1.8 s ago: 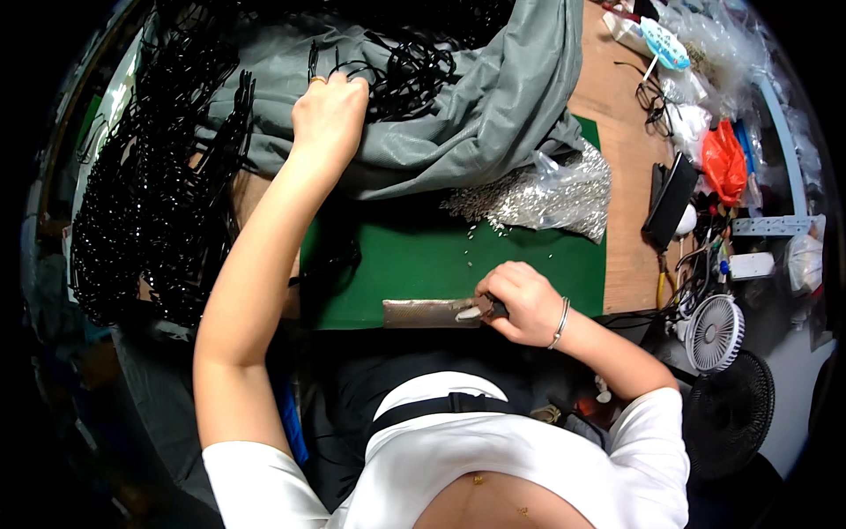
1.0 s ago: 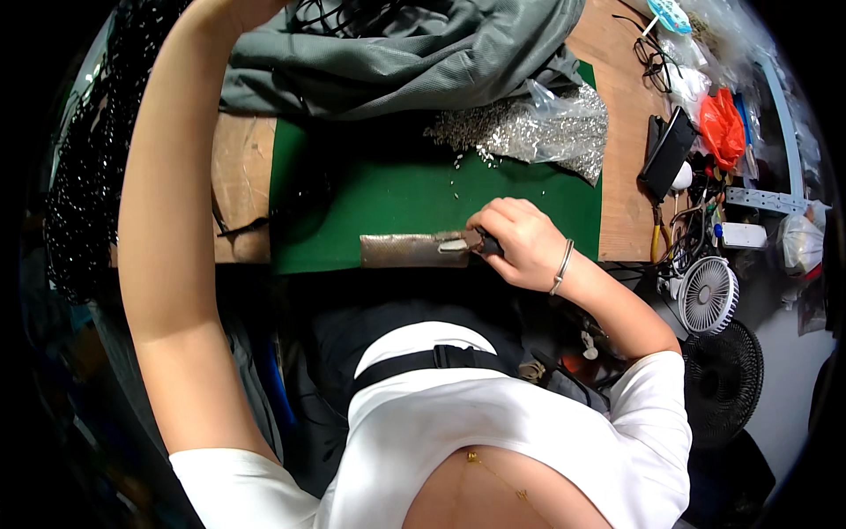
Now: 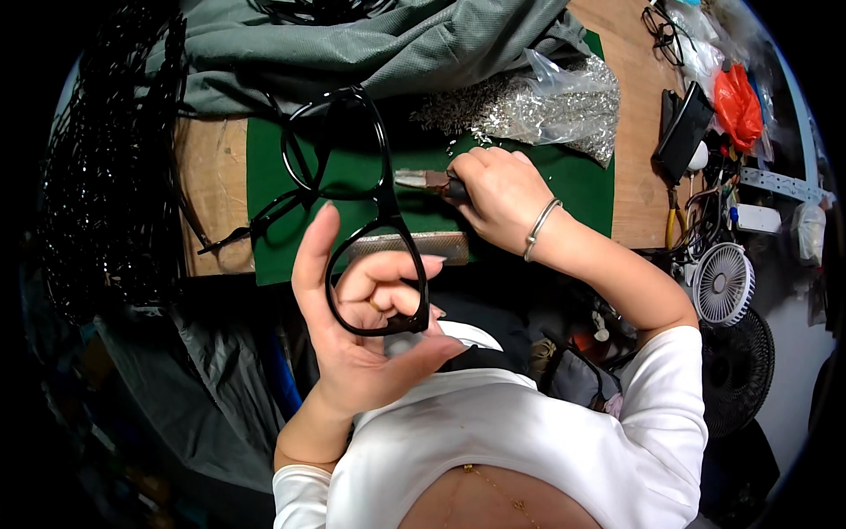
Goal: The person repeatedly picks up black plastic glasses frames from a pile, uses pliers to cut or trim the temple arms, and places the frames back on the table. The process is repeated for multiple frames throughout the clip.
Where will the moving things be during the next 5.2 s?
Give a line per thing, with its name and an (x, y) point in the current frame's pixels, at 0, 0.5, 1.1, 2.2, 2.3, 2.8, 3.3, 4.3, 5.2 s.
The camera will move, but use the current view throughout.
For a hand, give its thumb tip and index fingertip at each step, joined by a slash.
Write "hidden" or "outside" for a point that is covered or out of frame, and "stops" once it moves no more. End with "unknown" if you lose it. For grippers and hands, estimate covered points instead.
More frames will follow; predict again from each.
metal pliers with dark handles: (442, 184) (564, 224) (523, 226) (503, 247) (501, 249) (500, 254) (494, 282) (480, 190) (476, 207)
black plastic glasses frame: (385, 205) (439, 151) (427, 156) (414, 179) (415, 176) (425, 181) (380, 191) (362, 258) (408, 286)
left hand: (448, 329)/(320, 210) (501, 264)/(411, 170) (477, 284)/(388, 169) (469, 310)/(379, 187) (468, 311)/(381, 188) (470, 315)/(387, 190) (433, 341)/(337, 207) (412, 356)/(336, 252) (440, 302)/(401, 242)
right hand: (461, 197)/(465, 180) (504, 249)/(514, 238) (480, 278)/(470, 262) (472, 294)/(457, 288) (471, 294)/(454, 288) (466, 300)/(466, 302) (487, 322)/(482, 303) (477, 211)/(481, 195) (422, 238)/(429, 233)

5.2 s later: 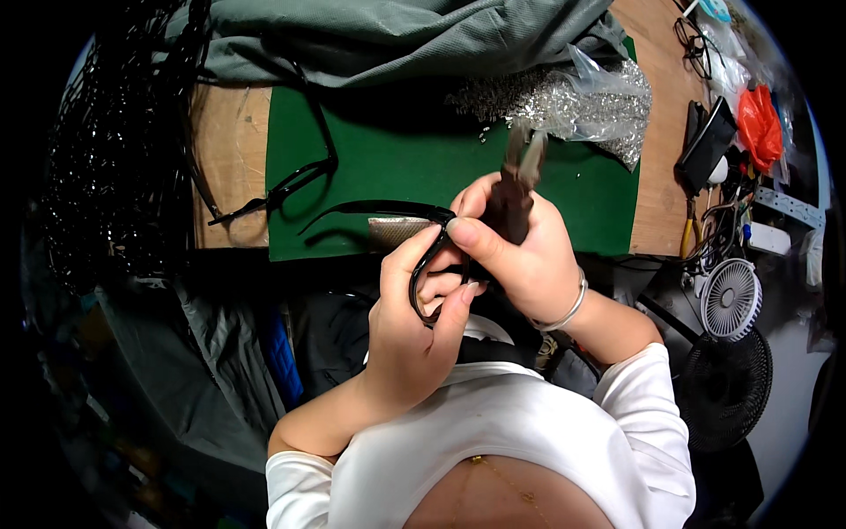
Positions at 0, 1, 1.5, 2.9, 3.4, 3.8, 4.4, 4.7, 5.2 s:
metal pliers with dark handles: (513, 196) (491, 277) (486, 288) (496, 226) (468, 180) (508, 137) (606, 202) (613, 228) (591, 203)
black plastic glasses frame: (436, 271) (409, 342) (415, 332) (305, 192) stops
black plastic glasses frame: hidden hidden hidden hidden outside (454, 195) (503, 139) (514, 128) (515, 118)
left hand: (464, 291)/(431, 225) (428, 356)/(433, 289) (424, 340)/(435, 303) outside unknown
right hand: (457, 222)/(461, 219) (495, 295)/(493, 275) (489, 284)/(499, 263) (491, 244)/(502, 227) (491, 194)/(475, 143) (523, 169)/(524, 150) (553, 224)/(558, 211) (558, 242)/(561, 233) (547, 260)/(536, 257)

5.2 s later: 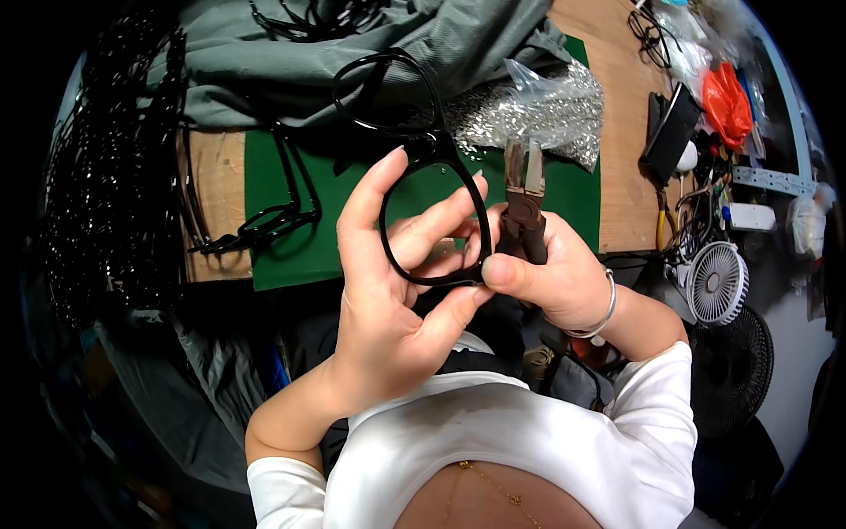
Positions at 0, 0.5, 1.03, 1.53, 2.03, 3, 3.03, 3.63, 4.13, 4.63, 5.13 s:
metal pliers with dark handles: (524, 209) (482, 294) (491, 234) (468, 179) (460, 171) (517, 223) (516, 231) (466, 287) (468, 283) (473, 297) (482, 182)
black plastic glasses frame: (442, 143) (409, 165) (417, 148) (387, 282) (416, 296) (405, 321) (403, 326) (407, 319) (409, 314) (412, 329) (382, 328)
left hand: (486, 287)/(392, 154) (440, 304)/(354, 169) (449, 289)/(364, 155) (414, 381)/(350, 272) (428, 308)/(428, 280) (428, 335)/(421, 265) (424, 340)/(423, 275) (417, 346)/(420, 295) (419, 346)/(426, 293) (423, 350)/(432, 313) (403, 344)/(403, 265)
right hand: (483, 267)/(478, 267) (476, 332)/(488, 313) (488, 275)/(480, 247) (479, 201)/(475, 174) (467, 193)/(472, 179) (469, 269)/(472, 251) (475, 282)/(478, 265) (467, 284)/(480, 269) (483, 287)/(481, 265) (481, 296)/(492, 278) (463, 218)/(462, 197)

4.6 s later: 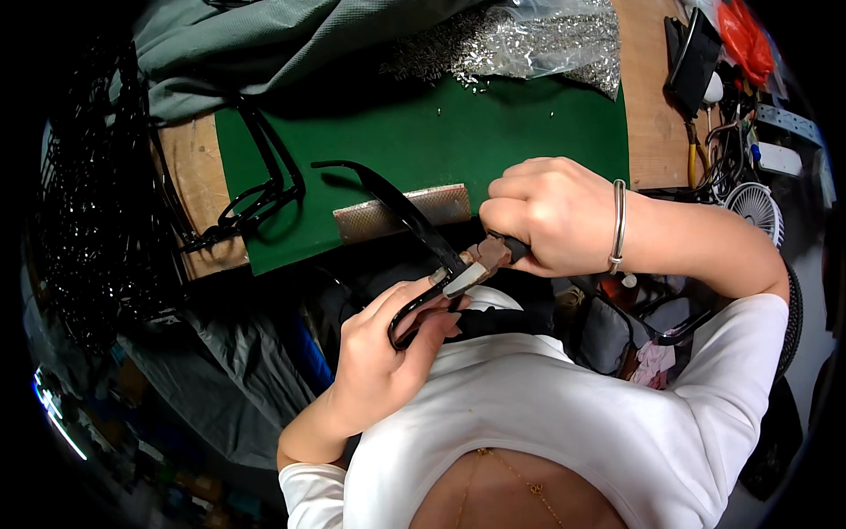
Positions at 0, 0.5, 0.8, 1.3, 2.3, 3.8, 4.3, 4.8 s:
metal pliers with dark handles: (492, 253) (487, 116) (467, 148) (464, 160) (473, 166) (570, 119) (549, 185) (502, 248)
black plastic glasses frame: (423, 299) (376, 313) (366, 349) (249, 194) hidden (270, 213) stops
black plastic glasses frame: hidden hidden hidden hidden (103, 117) (429, 71) (359, 86) (397, 103)
left hand: (439, 320)/(446, 277) (409, 325)/(399, 228) (398, 354)/(375, 263) (278, 201)/(248, 147) (121, 373)/(93, 146) (515, 205)/(398, 87) (468, 279)/(311, 116) (479, 285)/(332, 119)
right hand: (502, 251)/(513, 229) (469, 161)/(465, 137) (467, 187)/(455, 158) (458, 184)/(465, 169) (504, 169)/(474, 122) (526, 177)/(522, 174) (518, 244)/(513, 226) (507, 283)/(536, 254)

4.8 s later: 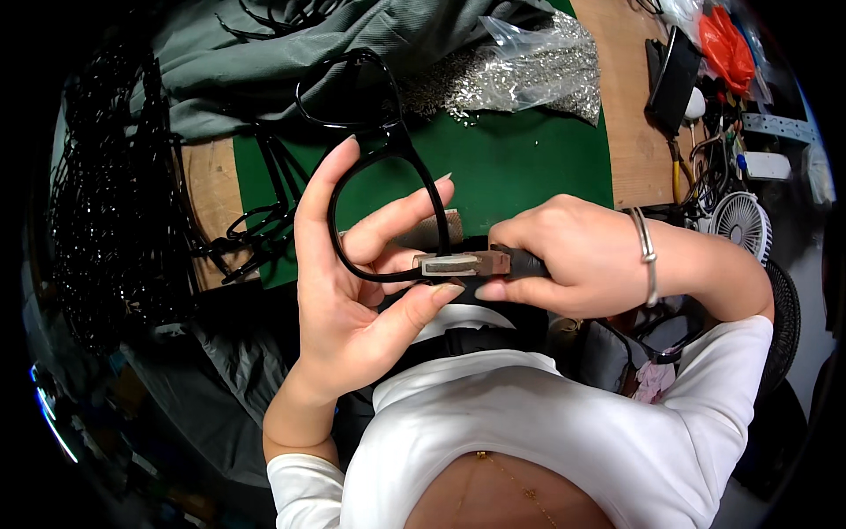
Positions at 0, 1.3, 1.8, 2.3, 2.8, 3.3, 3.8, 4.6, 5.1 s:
metal pliers with dark handles: (489, 263) (469, 127) (525, 168) (490, 144) (489, 258) (474, 264) (482, 183) (472, 187) (507, 215)
black plastic glasses frame: (398, 138) (424, 287) (454, 246) (449, 271) (413, 322) (420, 303) (413, 323) (271, 226) (271, 238)
left hand: (465, 288)/(344, 149) (435, 311)/(433, 269) (484, 264)/(446, 197) (472, 288)/(444, 208) (424, 340)/(426, 272) (431, 330)/(429, 276) (433, 347)/(432, 274) (277, 239)/(254, 177) outside
right hand: (493, 293)/(521, 269) (487, 147)/(489, 131) (468, 195)/(477, 193) (457, 199)/(451, 193) (497, 277)/(486, 254) (481, 262)/(498, 240) (483, 213)/(490, 195) (470, 215)/(467, 188) (512, 228)/(505, 204)

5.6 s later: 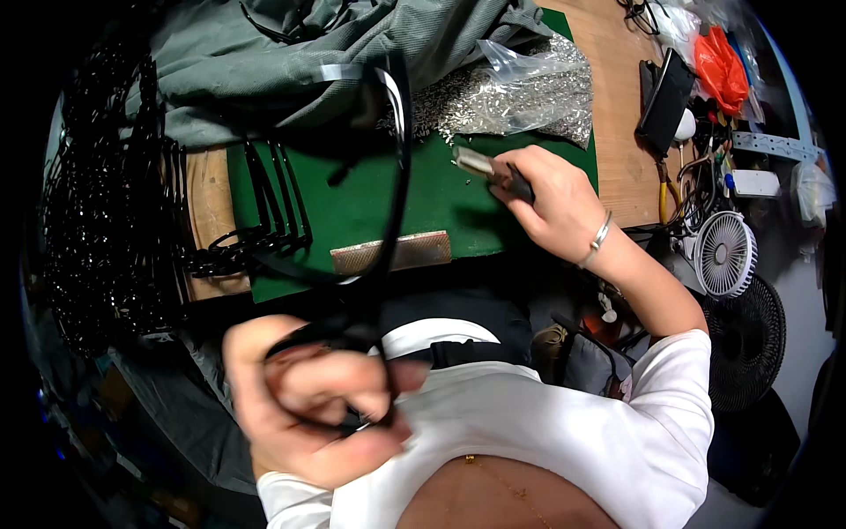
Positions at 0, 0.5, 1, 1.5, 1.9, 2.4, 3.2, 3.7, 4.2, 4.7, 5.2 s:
metal pliers with dark handles: (500, 173) (479, 166) (499, 233) (545, 219) (507, 205) (479, 295) (517, 207) (526, 150) (485, 221) (465, 190) (466, 287)
black plastic glasses frame: (370, 294) (362, 205) (381, 175) (410, 159) (423, 150) (382, 177) (411, 172) (427, 259) (419, 280) (420, 299) (388, 349)
left hand: (388, 394)/(292, 288) (420, 321)/(297, 211) (459, 291)/(347, 185) (484, 259)/(387, 174) (483, 283)/(380, 160) (429, 316)/(337, 186) (453, 301)/(378, 180) (446, 340)/(401, 239) (443, 305)/(411, 243) (443, 325)/(418, 251) (407, 366)/(406, 299)
right hand: (506, 196)/(503, 170) (490, 188)/(488, 173) (492, 247)/(491, 223) (487, 249)/(497, 240) (472, 265)/(472, 266) (475, 333)/(486, 312) (516, 224)/(535, 170) (523, 168)/(529, 159) (440, 246)/(450, 230) (428, 246)/(433, 237) (471, 300)/(459, 279)

